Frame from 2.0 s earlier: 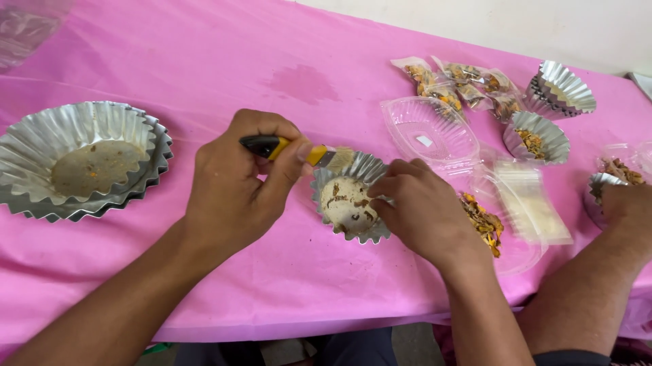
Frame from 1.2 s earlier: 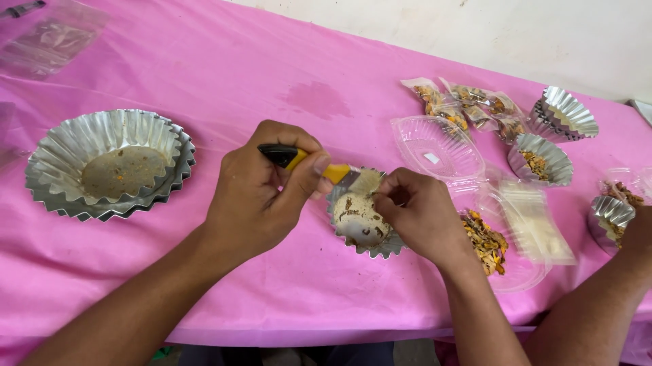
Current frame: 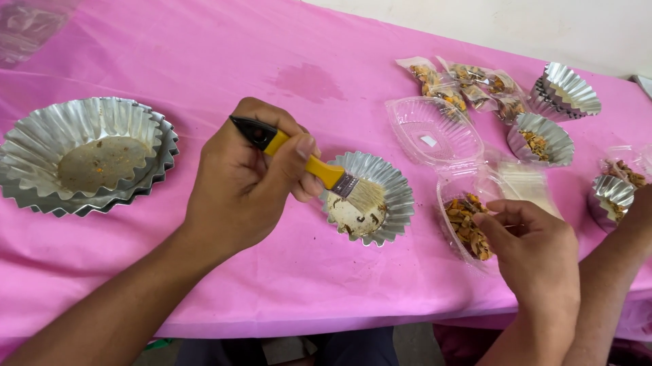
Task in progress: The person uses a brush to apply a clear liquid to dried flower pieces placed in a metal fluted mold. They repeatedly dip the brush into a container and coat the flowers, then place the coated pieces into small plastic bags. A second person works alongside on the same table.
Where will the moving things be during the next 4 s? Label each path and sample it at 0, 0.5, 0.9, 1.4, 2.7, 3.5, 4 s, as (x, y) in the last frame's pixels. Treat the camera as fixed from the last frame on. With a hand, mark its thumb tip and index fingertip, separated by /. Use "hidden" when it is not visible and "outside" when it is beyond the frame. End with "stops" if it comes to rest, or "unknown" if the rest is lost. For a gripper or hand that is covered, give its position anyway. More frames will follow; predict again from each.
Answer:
yellow-handled paintbrush: (311, 165) (308, 160) (308, 160) (322, 171) (338, 183) (314, 160) (318, 164)
dried flower piece: hidden hidden hidden (390, 191) (411, 207) hidden hidden
left hand: (305, 140)/(299, 139) (300, 133)/(292, 133) (302, 134)/(294, 133) (317, 143)/(308, 142) (333, 156)/(326, 156) (314, 150)/(307, 143) (318, 152)/(311, 150)
right hand: (480, 217)/(484, 209) (416, 207)/(406, 212) (399, 204)/(395, 209) (392, 194)/(386, 194) (419, 212)/(425, 201) (389, 207)/(391, 221) (378, 221)/(388, 227)

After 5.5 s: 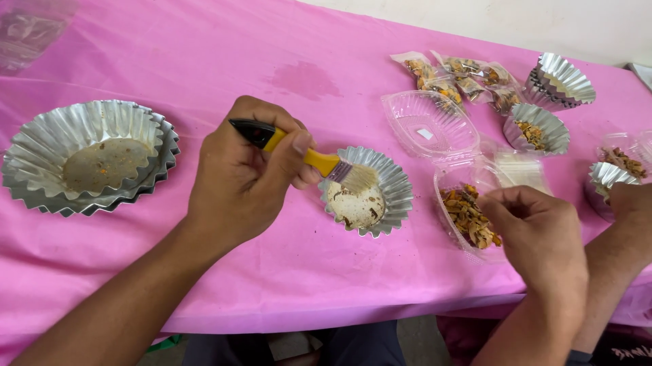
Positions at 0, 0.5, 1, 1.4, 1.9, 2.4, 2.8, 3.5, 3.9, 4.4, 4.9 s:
yellow-handled paintbrush: (308, 156) (312, 160) (310, 161) (312, 152) (334, 164) (314, 153) (315, 163) (314, 157) (312, 159) (314, 148) (341, 172)
dried flower piece: hidden hidden hidden (401, 179) (420, 193) hidden hidden hidden hidden hidden hidden
dried flower piece: hidden hidden hidden hidden hidden hidden hidden hidden hidden (394, 172) (435, 195)
left hand: (304, 136)/(295, 132) (315, 151)/(305, 146) (317, 153)/(308, 151) (298, 133)/(295, 131) (321, 143)/(320, 142) (308, 138)/(302, 132) (319, 156)/(316, 155) (315, 147)/(309, 147) (316, 150)/(310, 150) (306, 132)/(301, 130) (333, 145)/(327, 146)
right hand: (481, 200)/(479, 204) (395, 207)/(406, 214) (376, 215)/(398, 212) (397, 180)/(407, 186) (422, 191)/(422, 194) (479, 199)/(480, 213) (370, 190)/(375, 204) (368, 190)/(369, 200) (365, 192)/(372, 202) (396, 170)/(397, 161) (442, 203)/(449, 192)

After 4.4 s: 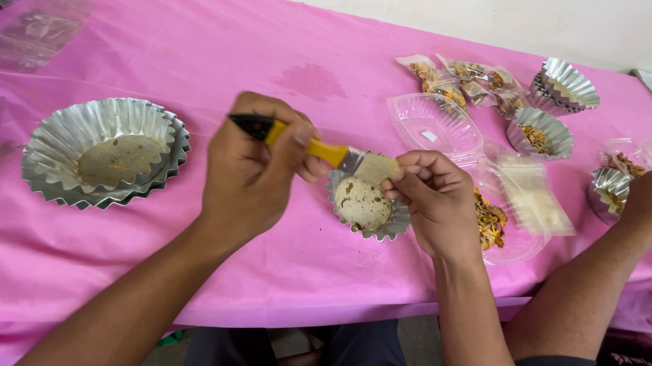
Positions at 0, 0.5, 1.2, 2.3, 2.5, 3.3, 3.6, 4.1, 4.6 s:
yellow-handled paintbrush: (316, 148) (343, 173) (318, 156) (325, 151) (341, 172) (318, 146) (320, 150) (318, 149) (308, 139)
dried flower piece: (395, 173) (437, 196) hidden hidden hidden hidden hidden hidden hidden
left hand: (308, 131)/(303, 130) (335, 146)/(329, 146) (318, 145)/(311, 139) (310, 125)/(305, 128) (329, 145)/(325, 142) (314, 132)/(306, 127) (315, 135)/(305, 132) (315, 135)/(305, 131) (295, 115)/(293, 117)
right hand: (398, 172)/(399, 162) (443, 205)/(450, 194) (371, 190)/(377, 194) (407, 173)/(401, 186) (415, 170)/(410, 183) (366, 199)/(361, 201) (367, 188)/(379, 194) (370, 190)/(376, 193) (393, 171)/(396, 163)

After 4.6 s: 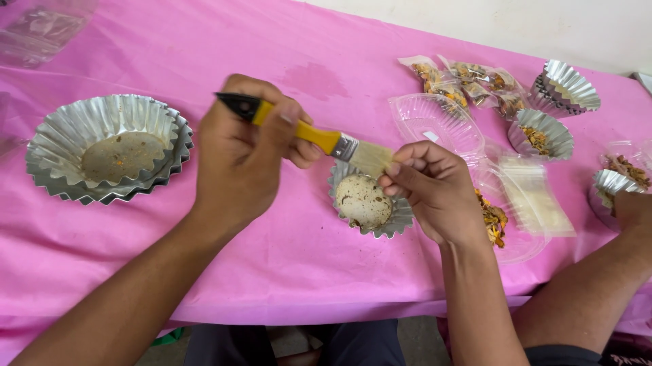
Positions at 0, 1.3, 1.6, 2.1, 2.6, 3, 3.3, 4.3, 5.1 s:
yellow-handled paintbrush: (306, 132) (312, 146) (311, 145) (315, 137) (314, 136) (340, 171) (329, 186) (319, 167) (324, 148)
dried flower piece: hidden hidden hidden hidden hidden hidden hidden (384, 190) (414, 191)
left hand: (293, 108)/(291, 110) (314, 126)/(302, 123) (310, 122)/(301, 122) (301, 111)/(299, 115) (307, 113)/(300, 116) (338, 180)/(334, 171) (329, 198)/(322, 183) (309, 162)/(306, 153) (302, 121)/(306, 131)
right hand: (391, 167)/(394, 159) (390, 193)/(390, 194) (383, 192)/(391, 197) (406, 170)/(402, 167) (504, 200)/(505, 215) (411, 260)/(418, 244) (403, 246)/(400, 235) (381, 194)/(393, 201) (416, 195)/(425, 184)

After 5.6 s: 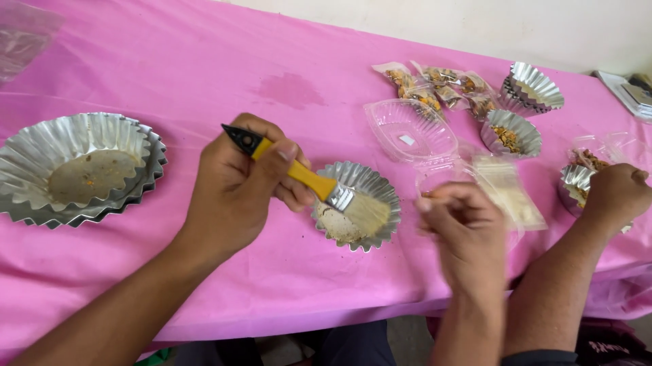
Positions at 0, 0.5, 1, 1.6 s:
yellow-handled paintbrush: (306, 176) (296, 167) (275, 161) (259, 162)
small fluted metal mold: (356, 205) (356, 205) (297, 178) (293, 165)
left hand: (289, 144)/(287, 152) (287, 140)/(284, 144) (262, 136)/(263, 137) (193, 182)/(137, 140)
right hand: (421, 204)/(431, 200) (448, 212)/(454, 197) (332, 209)/(339, 185) (462, 262)/(477, 250)

